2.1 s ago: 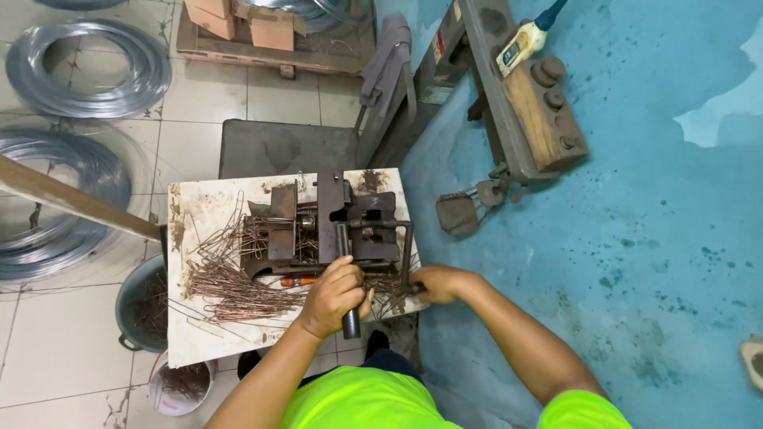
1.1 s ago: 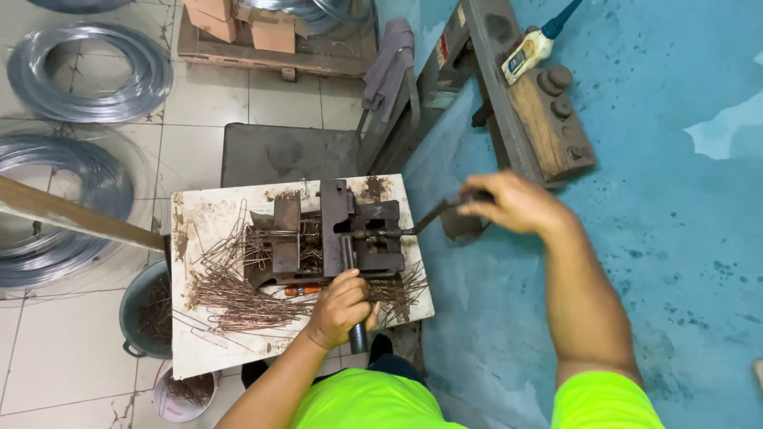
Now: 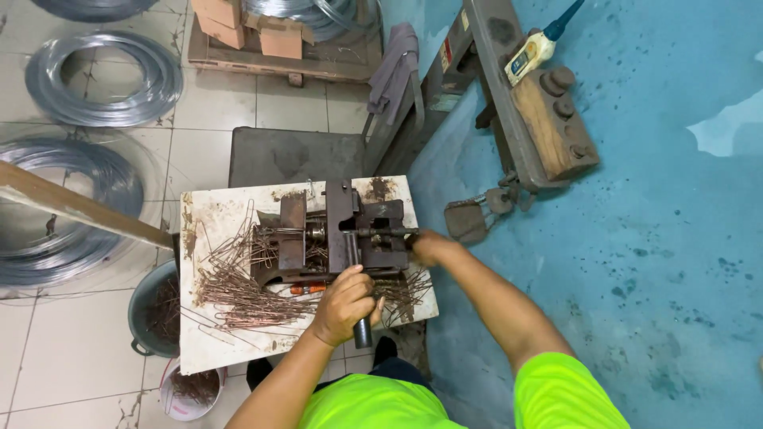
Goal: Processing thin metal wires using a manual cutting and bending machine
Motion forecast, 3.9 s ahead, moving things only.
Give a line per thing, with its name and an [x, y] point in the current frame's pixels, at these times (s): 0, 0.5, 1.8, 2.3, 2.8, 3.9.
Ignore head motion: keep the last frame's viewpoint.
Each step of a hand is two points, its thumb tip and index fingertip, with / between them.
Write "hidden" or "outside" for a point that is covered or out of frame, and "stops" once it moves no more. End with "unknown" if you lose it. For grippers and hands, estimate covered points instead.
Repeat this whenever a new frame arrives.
metal clamp lever with black handle: [352, 253] [352, 250] [341, 159] [329, 114] stops
metal hand crank: [411, 238] [439, 204] [461, 284] [445, 266] [437, 254] [420, 246]
left hand: [384, 298]/[371, 305] [384, 297]/[372, 305] [375, 109]/[353, 111] [331, 132]/[326, 105] [317, 244]/[316, 242] [232, 311]/[226, 305]
right hand: [415, 260]/[420, 257] [460, 191]/[462, 174] [439, 304]/[470, 312] [423, 292]/[431, 289] [417, 284]/[426, 283] [276, 320]/[272, 308]

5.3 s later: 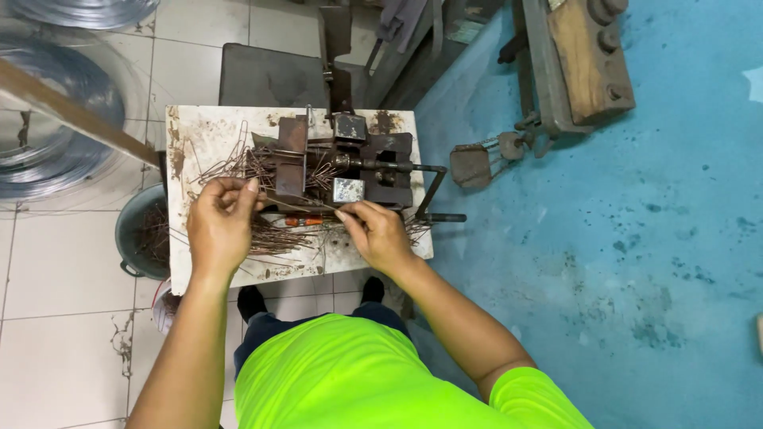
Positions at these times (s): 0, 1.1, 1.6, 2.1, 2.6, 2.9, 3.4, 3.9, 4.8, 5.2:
metal clamp lever with black handle: [335, 30] [335, 30] [335, 30] [335, 30] [335, 30] [335, 30] [335, 30] [334, 19] [353, 183] [355, 189]
metal hand crank: [430, 193] [430, 193] [430, 193] [431, 173] [422, 169] [418, 168] [421, 181] [423, 192] [423, 132] [432, 204]
thin bent copper-colored wire: [298, 204] [329, 158] [322, 160] [320, 158] hidden hidden hidden hidden hidden hidden
left hand: [252, 185]/[247, 186] [311, 186]/[310, 158] [318, 178]/[313, 167] [306, 178]/[307, 161] [305, 191]/[309, 146] [308, 188]/[320, 138] [323, 126]/[317, 98] outside [388, 238]/[377, 239] [386, 238]/[374, 242]
right hand: [340, 216]/[338, 213] [356, 166]/[353, 166] [314, 209]/[318, 212] [433, 195]/[446, 167] [413, 181]/[412, 162] [413, 187]/[414, 153] [407, 213]/[413, 183] [403, 239]/[415, 201] [427, 103]/[431, 90] [452, 258]/[445, 249]

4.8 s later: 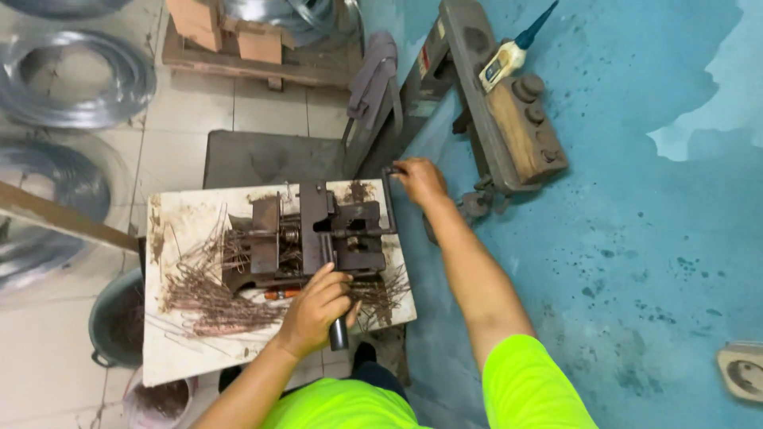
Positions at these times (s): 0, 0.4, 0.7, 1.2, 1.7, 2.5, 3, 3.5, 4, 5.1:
metal clamp lever with black handle: [327, 253] [327, 257] [327, 256] [328, 256] [329, 256] [330, 253] [328, 256] [333, 241] [311, 150] [300, 143]
metal hand crank: [389, 200] [386, 260] [385, 190] [391, 229] [387, 264] [386, 265] [411, 233] [429, 303] [433, 300] [386, 255]
left hand: [359, 306]/[348, 308] [358, 305]/[347, 311] [357, 303]/[346, 310] [355, 300]/[343, 310] [357, 303]/[345, 309] [359, 299]/[347, 307] [357, 301]/[347, 309] [368, 258]/[354, 270] [334, 105]/[313, 88] [241, 335]/[236, 318]
right hand: [391, 174]/[394, 163] [424, 319]/[418, 310] [406, 167]/[409, 154] [450, 273]/[442, 264] [401, 319]/[412, 313] [402, 318]/[413, 311] [431, 221]/[431, 204] [420, 313]/[432, 313] [404, 306]/[414, 287] [300, 345]/[298, 329]

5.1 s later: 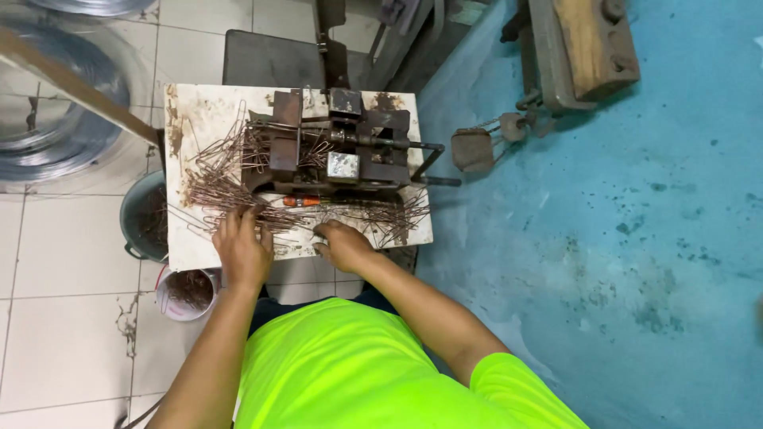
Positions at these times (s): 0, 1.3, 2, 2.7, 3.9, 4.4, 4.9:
thin bent copper-colored wire: hidden hidden hidden hidden hidden [292, 220] [300, 195]
left hand: [261, 229]/[256, 212] [279, 232]/[280, 215] [272, 224]/[268, 210] [290, 236]/[292, 222] [282, 222]/[289, 227] [237, 227]/[245, 224] [266, 197]/[270, 192]
right hand: [318, 246]/[316, 232] [352, 224]/[354, 219] [338, 224]/[339, 222] [359, 224]/[360, 222] [347, 223]/[348, 222] [333, 227]/[335, 224] [337, 208]/[332, 204]

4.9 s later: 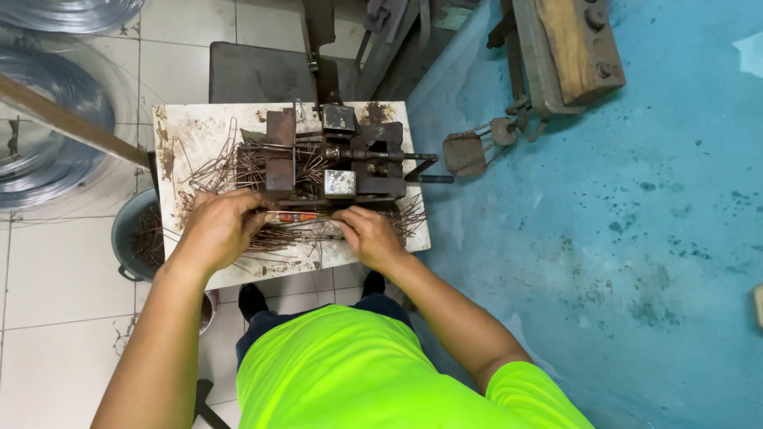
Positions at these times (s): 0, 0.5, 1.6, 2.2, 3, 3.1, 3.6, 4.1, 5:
thin bent copper-colored wire: [298, 213] [345, 162] [356, 146] [338, 149] [314, 151] [315, 152] [312, 154] [311, 150] hidden
left hand: [265, 219]/[268, 213] [303, 148]/[300, 150] [313, 143]/[309, 151] [295, 150]/[296, 140] [303, 184]/[297, 153] [305, 184]/[298, 151] [304, 168]/[294, 174] [302, 174]/[298, 158] [298, 180]/[304, 136]
right hand: [336, 223]/[331, 219] [383, 183]/[379, 181] [399, 161]/[396, 158] [382, 157]/[378, 153] [333, 151]/[333, 146] [331, 152]/[331, 148] [306, 211]/[307, 194] [430, 177]/[431, 154] [408, 192]/[412, 185]

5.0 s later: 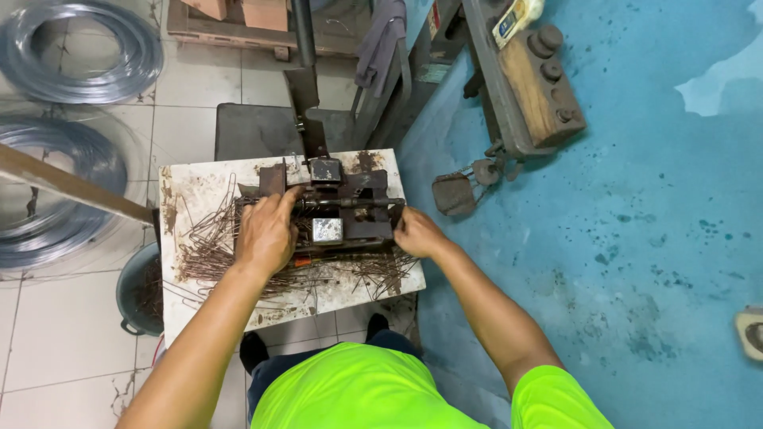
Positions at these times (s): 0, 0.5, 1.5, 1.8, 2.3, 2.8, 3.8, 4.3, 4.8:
metal clamp lever with black handle: [305, 75] [305, 75] [330, 190] [338, 222] stops
metal hand crank: [398, 212] [405, 218] [421, 240] [417, 163] [394, 230] [400, 159] [399, 215] [398, 160] [410, 198]
left hand: [291, 231]/[296, 191] [304, 139]/[289, 118] [370, 197]/[350, 207] [370, 274]/[360, 276] [368, 274]/[356, 278] [365, 270]/[354, 277] stops
right hand: [398, 236]/[402, 229] [394, 260]/[399, 221] [440, 284]/[431, 259] [438, 144]/[447, 128] [407, 272]/[402, 262] [417, 135]/[416, 118] [409, 250]/[412, 249] [410, 140]/[413, 131] [445, 243]/[449, 230]

